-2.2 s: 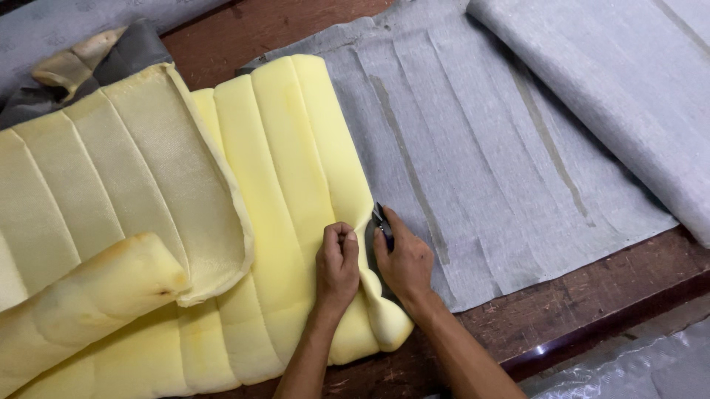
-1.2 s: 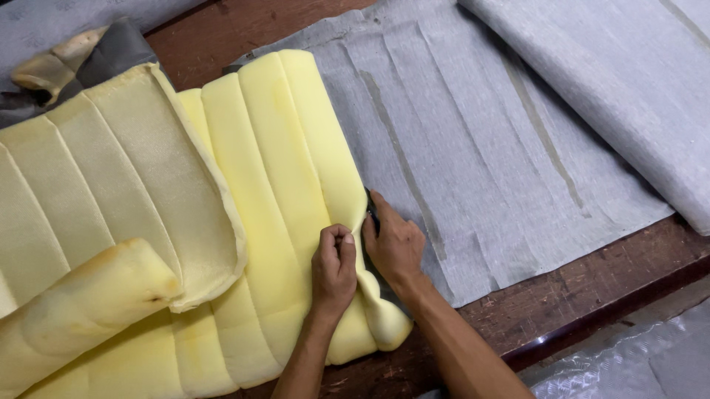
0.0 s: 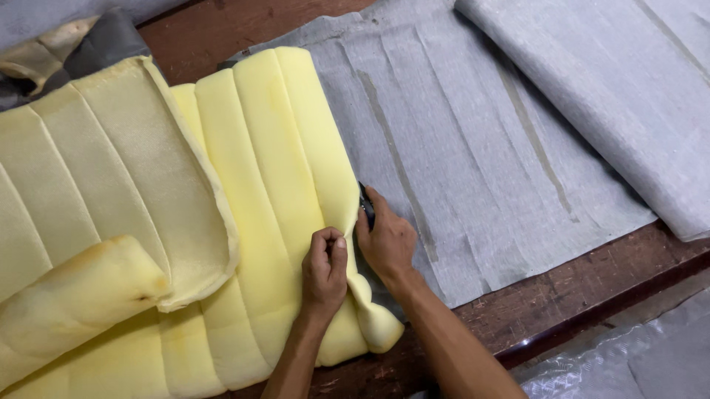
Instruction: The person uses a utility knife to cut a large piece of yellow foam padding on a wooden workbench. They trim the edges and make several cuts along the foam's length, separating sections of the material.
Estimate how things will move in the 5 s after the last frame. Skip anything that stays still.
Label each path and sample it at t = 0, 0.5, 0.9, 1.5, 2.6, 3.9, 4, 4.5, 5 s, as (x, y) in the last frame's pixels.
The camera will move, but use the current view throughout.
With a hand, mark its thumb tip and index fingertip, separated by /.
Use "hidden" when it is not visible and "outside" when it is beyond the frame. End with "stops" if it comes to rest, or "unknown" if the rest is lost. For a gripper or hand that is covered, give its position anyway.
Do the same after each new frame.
small black thread snips: (366, 204) (370, 209) (406, 225) (379, 216) (367, 195) (357, 176) (357, 177) (385, 209) (372, 191)
left hand: (340, 240)/(339, 236) (325, 234)/(327, 230) (368, 212)/(353, 197) (344, 201)/(340, 198) (336, 199)/(333, 197) (330, 201)/(327, 200) (329, 201)/(326, 199) (351, 194)/(340, 182) (344, 184)/(343, 171)
right hand: (359, 211)/(369, 188) (365, 215)/(373, 195) (397, 227)/(412, 207) (372, 223)/(380, 199) (363, 203)/(369, 184) (350, 183)/(363, 163) (350, 182)/(362, 162) (376, 211)/(390, 190) (366, 197)/(376, 175)

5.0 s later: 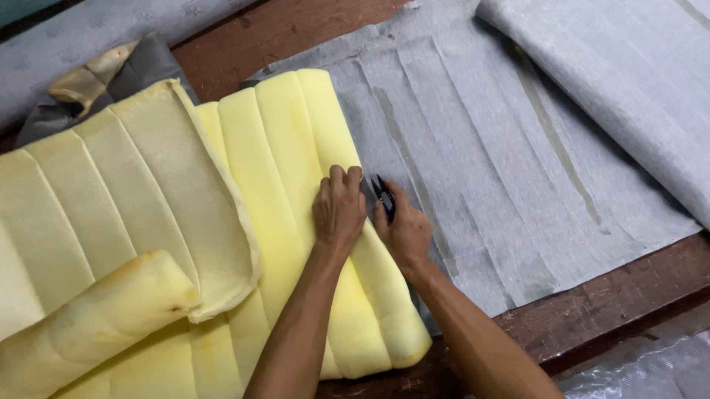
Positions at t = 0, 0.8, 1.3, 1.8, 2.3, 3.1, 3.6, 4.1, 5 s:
small black thread snips: (384, 197) (370, 202) (369, 199) (371, 200) (366, 186) (365, 176) (382, 178) (396, 181) (357, 168)
left hand: (356, 191)/(354, 179) (358, 201)/(356, 190) (354, 202)/(353, 193) (345, 201)/(346, 193) (347, 201)/(347, 195) (344, 202)/(343, 197) (343, 201)/(344, 184) (341, 167)/(332, 171) (334, 173)/(327, 184)
right hand: (377, 203)/(387, 181) (367, 208)/(372, 189) (367, 208)/(373, 190) (367, 209)/(376, 188) (362, 196)/(370, 177) (360, 184)/(369, 164) (377, 181)/(387, 163) (386, 184)/(400, 165) (353, 176)/(361, 155)

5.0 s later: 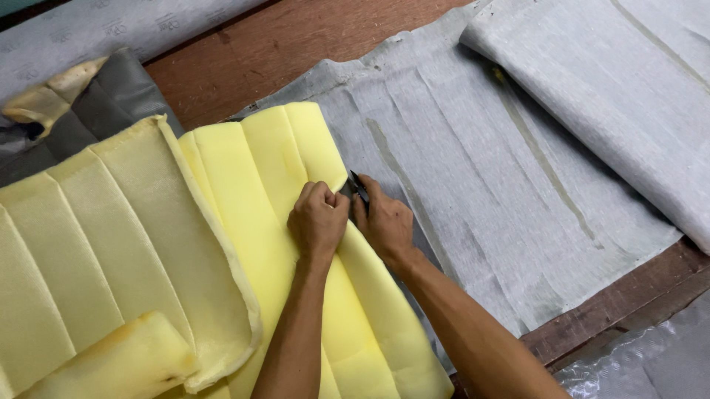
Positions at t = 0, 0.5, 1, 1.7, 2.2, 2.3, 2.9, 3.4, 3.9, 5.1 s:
small black thread snips: (358, 188) (363, 183) (353, 175) (353, 171) (359, 163) (354, 164) (348, 153) (351, 155) (341, 142) (355, 133)
left hand: (335, 194)/(328, 205) (329, 196)/(321, 206) (328, 196)/(321, 206) (320, 194)/(314, 210) (312, 197)/(308, 212) (313, 196)/(308, 212) (320, 199)/(314, 215) (305, 199)/(303, 214) (308, 198)/(304, 215) (299, 202)/(297, 217)
right hand: (355, 197)/(362, 176) (358, 190)/(366, 175) (348, 183)/(357, 163) (347, 179)/(356, 160) (355, 168)/(364, 154) (350, 171)/(360, 155) (342, 161)/(351, 146) (346, 161)/(355, 144) (337, 153)/(345, 134) (349, 135)/(356, 122)

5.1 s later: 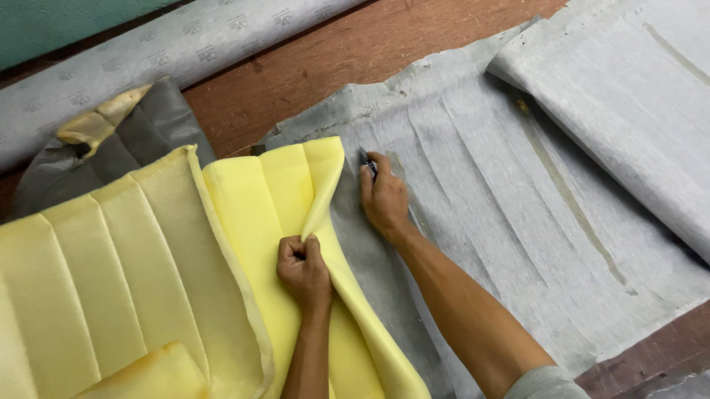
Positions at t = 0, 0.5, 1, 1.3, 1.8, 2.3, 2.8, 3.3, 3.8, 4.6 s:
small black thread snips: (368, 165) (351, 162) (348, 158) (350, 160) (353, 161) (348, 152) stops
left hand: (311, 235)/(309, 251) (312, 234)/(310, 251) (307, 236)/(306, 253) (309, 235)/(307, 252) (309, 236)/(307, 252) (312, 240)/(310, 257) (305, 242)/(306, 257) (357, 189)/(331, 160) (300, 172)/(305, 148) (338, 172)/(324, 134)
right hand: (362, 168)/(369, 154) (347, 171)/(355, 153) (346, 167)/(352, 149) (348, 167)/(353, 150) (350, 170)/(357, 151) (343, 160)/(351, 141) (344, 161)/(349, 146) stops

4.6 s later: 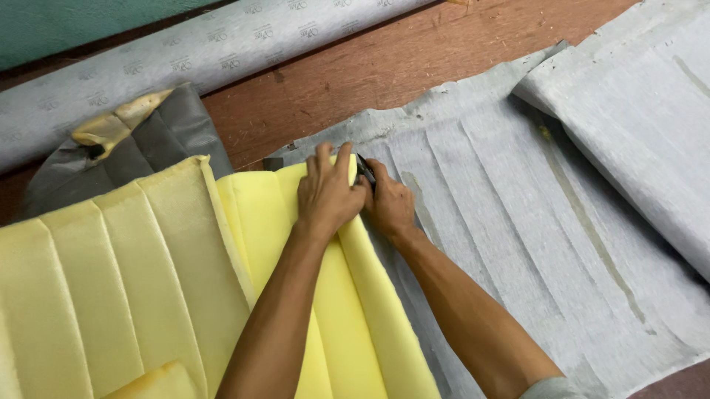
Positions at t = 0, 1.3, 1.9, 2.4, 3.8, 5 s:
yellow quilted foam padding: (291, 308) (292, 305) (293, 307) (287, 313) (314, 398) (317, 386)
small black thread snips: (365, 172) (363, 175) (361, 174) (367, 174) (455, 271) (522, 360)
left hand: (356, 187)/(344, 148) (346, 167)/(338, 161) (348, 170)/(340, 165) (312, 171)/(315, 174) outside/(446, 388) outside
right hand: (364, 180)/(371, 160) (364, 183)/(365, 163) (361, 181)/(363, 163) (364, 182)/(369, 164) (445, 280)/(443, 265) (521, 373)/(506, 362)

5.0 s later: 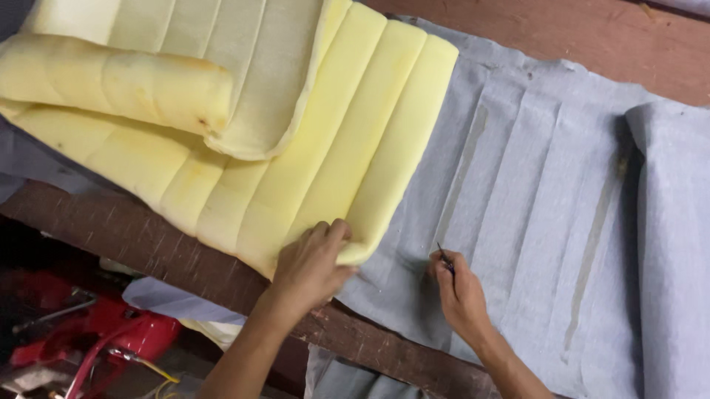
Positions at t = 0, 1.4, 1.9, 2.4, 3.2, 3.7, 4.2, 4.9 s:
yellow quilted foam padding: (294, 155) (286, 177) (287, 188) (321, 147) (297, 144) (301, 133) (302, 109) (426, 86)
small black thread snips: (446, 260) (431, 296) (493, 261) (682, 225) (489, 233) (438, 248) (661, 364) (566, 291)
grey fabric seat cover: (577, 227) (577, 227) (577, 227) (615, 185) (589, 214) (579, 206) (546, 218) (638, 176)
left hand: (357, 271)/(345, 239) (416, 70)/(412, 55) (429, 79)/(411, 57) (506, 2)/outside (379, 250)/(400, 227) (357, 282)/(380, 266) (319, 248)/(333, 233) (515, 212)/(499, 144)
right hand: (438, 267)/(433, 256) (430, 280)/(433, 267) (483, 266)/(492, 256) (672, 221)/(688, 224) (505, 234)/(504, 206) (446, 241)/(445, 223) (631, 327)/(677, 347) (582, 288)/(578, 269)

